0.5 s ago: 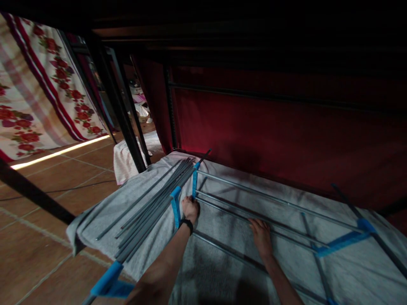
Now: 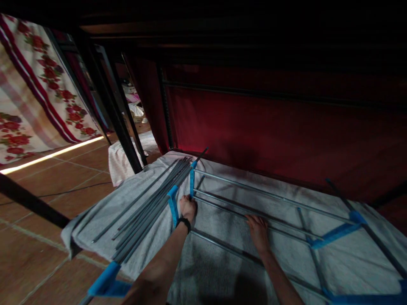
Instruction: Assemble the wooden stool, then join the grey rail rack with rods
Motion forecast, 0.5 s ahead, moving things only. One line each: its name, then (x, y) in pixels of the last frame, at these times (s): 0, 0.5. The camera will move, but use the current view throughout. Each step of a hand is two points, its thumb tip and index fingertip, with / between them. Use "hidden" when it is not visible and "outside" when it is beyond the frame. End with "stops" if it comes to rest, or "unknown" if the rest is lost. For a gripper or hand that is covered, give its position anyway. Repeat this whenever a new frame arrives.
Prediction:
left hand: (193, 199)/(193, 198) (205, 202)/(205, 197)

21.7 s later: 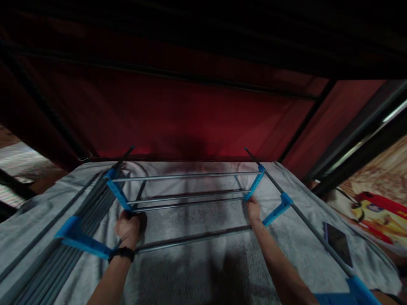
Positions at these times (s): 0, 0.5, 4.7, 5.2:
grey metal rod: (192, 203) (193, 203) (186, 208) (183, 208)
grey rail rack with blue connectors: (193, 239) (193, 239) hidden (185, 242)

